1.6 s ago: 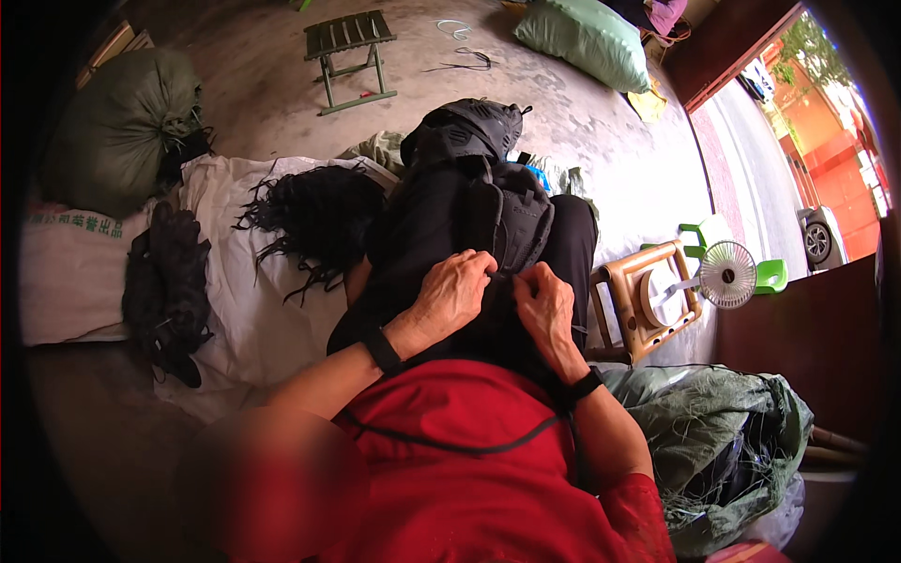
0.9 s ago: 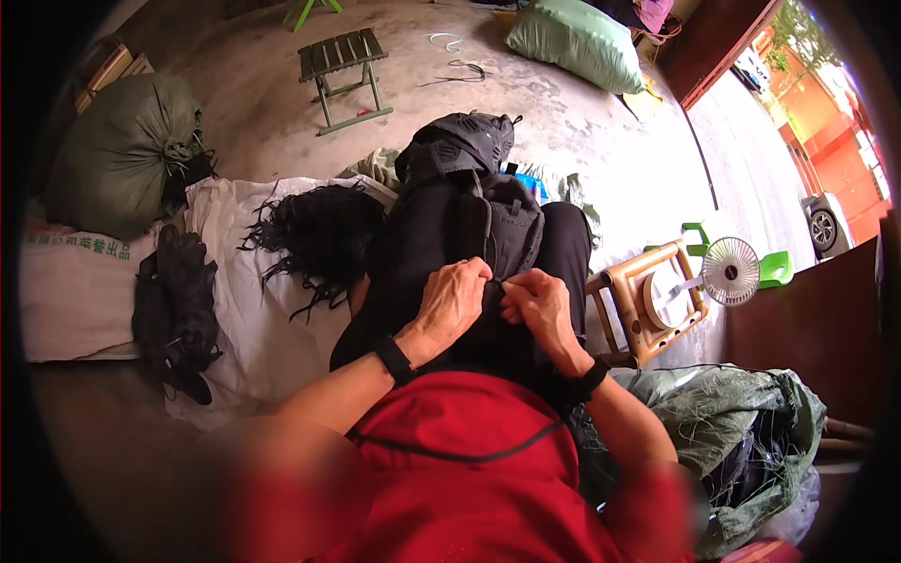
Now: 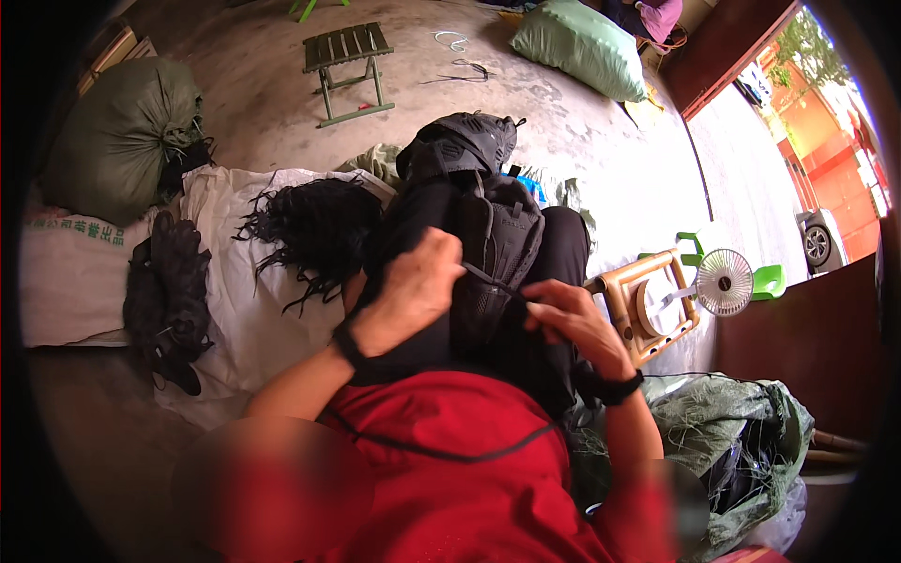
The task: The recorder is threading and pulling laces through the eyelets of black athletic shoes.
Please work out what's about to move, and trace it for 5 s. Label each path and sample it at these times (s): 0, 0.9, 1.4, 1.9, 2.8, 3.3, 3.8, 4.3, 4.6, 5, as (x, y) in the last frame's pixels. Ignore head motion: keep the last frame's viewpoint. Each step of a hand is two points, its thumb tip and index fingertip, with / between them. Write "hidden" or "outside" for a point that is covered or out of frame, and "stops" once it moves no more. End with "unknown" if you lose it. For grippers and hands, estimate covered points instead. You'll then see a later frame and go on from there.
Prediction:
black athletic shoe upper: (497, 253) (497, 253) (497, 253) (497, 253) (500, 256) (497, 254) (496, 254) (500, 247) (502, 229) (500, 219)
black flat shoelace: (493, 281) (512, 277) (451, 280) (494, 282) (493, 283) (495, 284) (492, 284) (500, 282) (507, 270) (509, 260)
left hand: (449, 264)/(443, 255) (64, 264)/(63, 268) (98, 260)/(99, 248) (468, 254)/(470, 246) (465, 281)/(460, 277) (473, 280)/(468, 275) (462, 272)/(461, 271) (473, 279)/(472, 276) (473, 287)/(472, 282) (481, 281)/(482, 275)
right hand: (541, 301)/(532, 297) (799, 366)/(799, 357) (824, 369)/(825, 355) (533, 297)/(528, 288) (518, 297)/(524, 302) (523, 287)/(530, 291) (516, 290)/(524, 290) (510, 286)/(526, 289) (521, 295)/(520, 285) (521, 290)/(523, 280)

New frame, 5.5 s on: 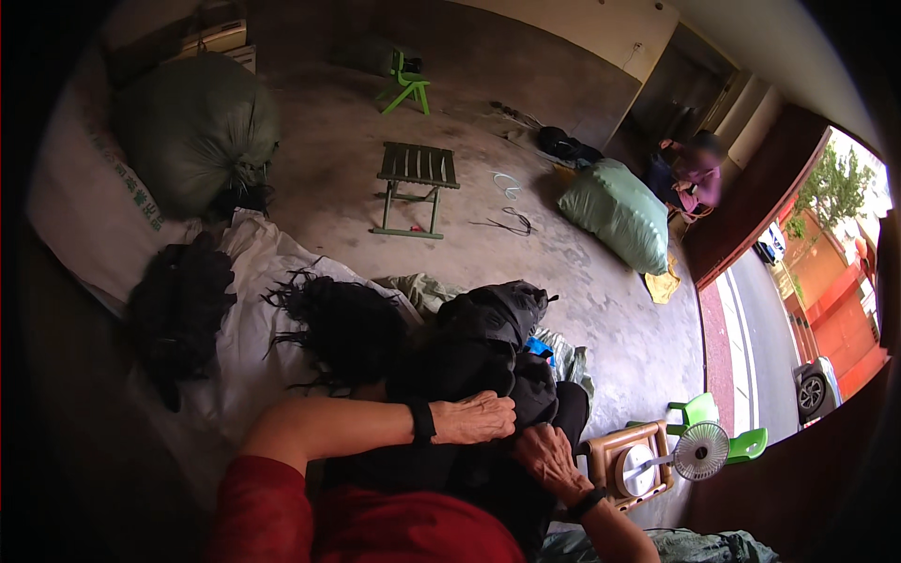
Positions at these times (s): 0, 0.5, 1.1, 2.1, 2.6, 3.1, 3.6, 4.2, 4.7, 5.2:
black athletic shoe upper: (524, 394) (525, 397) (524, 398) (534, 416) (525, 443) (525, 443) (523, 422) (514, 418) (523, 405) (514, 417)
black flat shoelace: (517, 429) (524, 422) (519, 421) (532, 443) (530, 437) (524, 429) (519, 438) (515, 446) (544, 438) (538, 441)
left hand: (497, 435)/(496, 431) (500, 433)/(497, 431) (500, 430)/(493, 430) (471, 409)/(462, 416) (520, 413)/(515, 411) (548, 407)/(553, 398) (481, 459)/(522, 413) (473, 448)/(484, 444) (507, 439)/(508, 440) (476, 460)/(513, 399)
right hand: (520, 458)/(522, 450) (528, 437)/(536, 437) (521, 428)/(524, 425) (606, 444)/(600, 446) (562, 450)/(559, 448) (542, 409)/(527, 408) unknown

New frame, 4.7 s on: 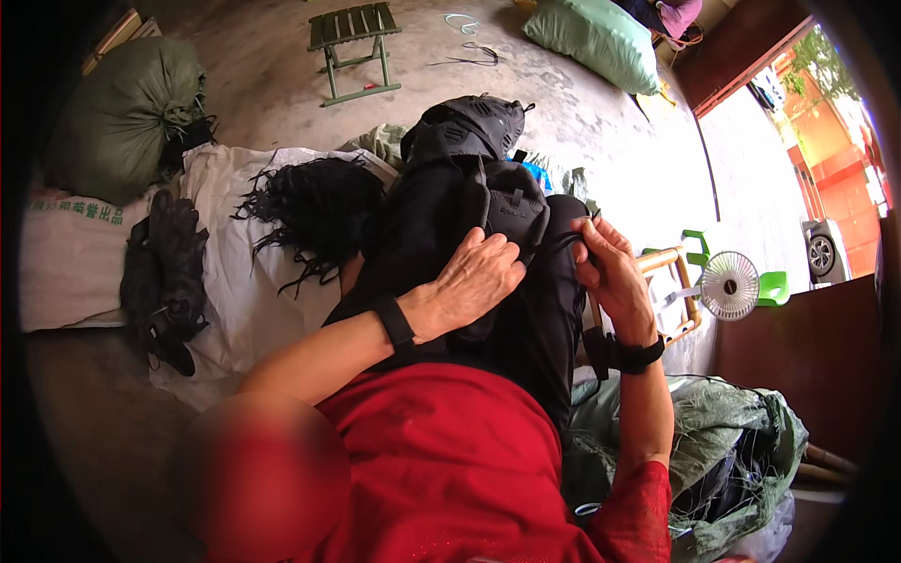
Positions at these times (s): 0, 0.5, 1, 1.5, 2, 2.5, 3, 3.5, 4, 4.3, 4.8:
black athletic shoe upper: (510, 228) (502, 245) (501, 247) (501, 247) (501, 247) (500, 245) stops
black flat shoelace: (546, 267) (537, 271) (609, 198) (495, 270) (468, 255) (415, 255) (439, 262) (481, 267) (481, 272) stops
left hand: (503, 276)/(503, 276) (474, 309)/(496, 223) (472, 238)/(481, 202) (370, 108)/(392, 98) (205, 132)/(213, 133) (114, 193)/(122, 187) (185, 198)/(187, 194) (466, 248)/(462, 249) (456, 253)/(458, 251) (456, 260)/(452, 257) (469, 264)/(465, 268)
right hand: (589, 222)/(574, 228) (592, 171)/(573, 175) (773, 80)/(733, 51) (827, 293)/(822, 276) (600, 279)/(595, 281) (530, 285)/(533, 288) (524, 275)/(533, 282) (524, 285)/(531, 289) stops

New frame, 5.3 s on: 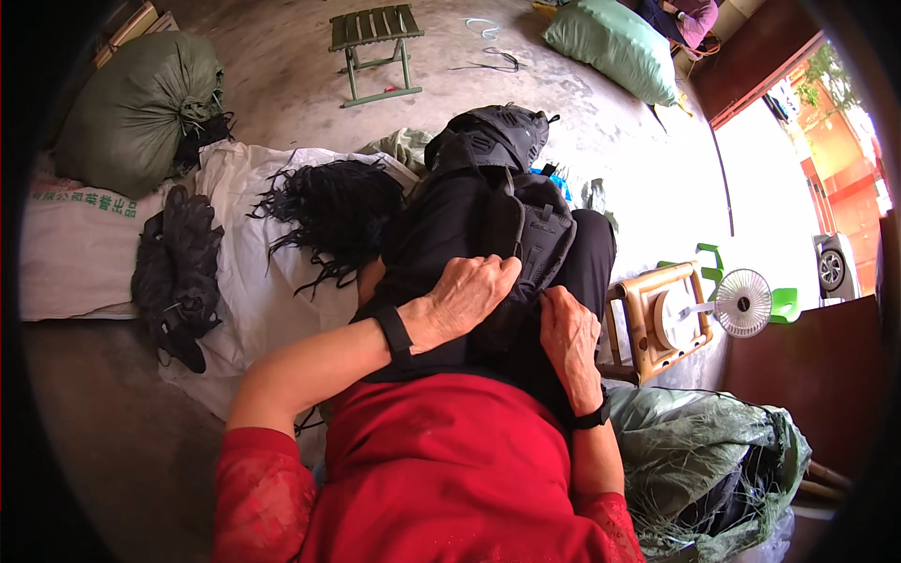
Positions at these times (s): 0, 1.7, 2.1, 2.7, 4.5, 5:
black flat shoelace: (524, 289) (578, 259) (649, 294) (559, 276) (549, 272) (536, 276)
left hand: (493, 280)/(494, 280) (529, 298)/(521, 271) (520, 289)/(524, 271) (531, 298)/(533, 292) (466, 200)/(470, 217) (498, 267)/(490, 258)
right hand: (545, 299)/(550, 299) (643, 195)/(638, 195) unknown

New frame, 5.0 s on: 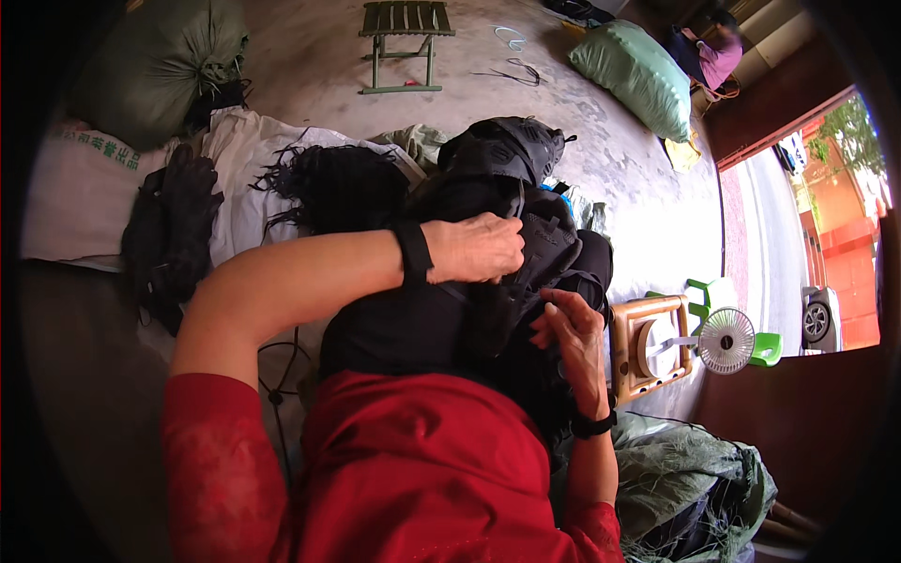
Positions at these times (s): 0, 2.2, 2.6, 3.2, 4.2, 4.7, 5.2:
black flat shoelace: (532, 286) (633, 312) (494, 260) (434, 254) (512, 282) stops
left hand: (495, 272)/(488, 263) (580, 302)/(600, 275) (341, 107)/(358, 102) (174, 143)/(178, 137) (487, 260)/(481, 255) (488, 268)/(484, 264) (487, 271)/(483, 273)

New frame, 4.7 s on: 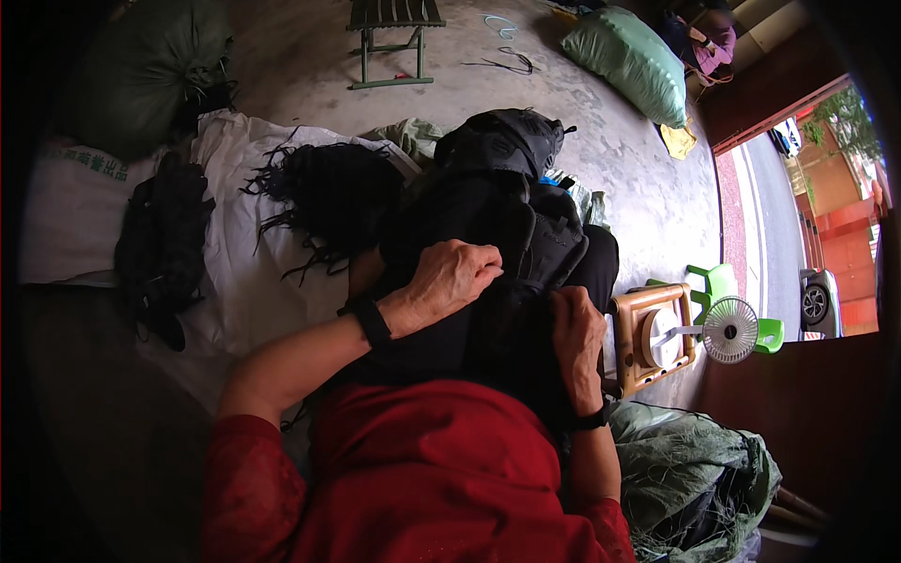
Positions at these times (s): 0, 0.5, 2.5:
black athletic shoe upper: (532, 265) (536, 263) (547, 278)
black flat shoelace: (521, 284) (522, 287) (564, 296)
left hand: (497, 269)/(492, 265) (496, 271)/(491, 273) (505, 256)/(522, 253)
right hand: (558, 295)/(563, 297) (558, 296)/(563, 297) (773, 356)/(768, 351)

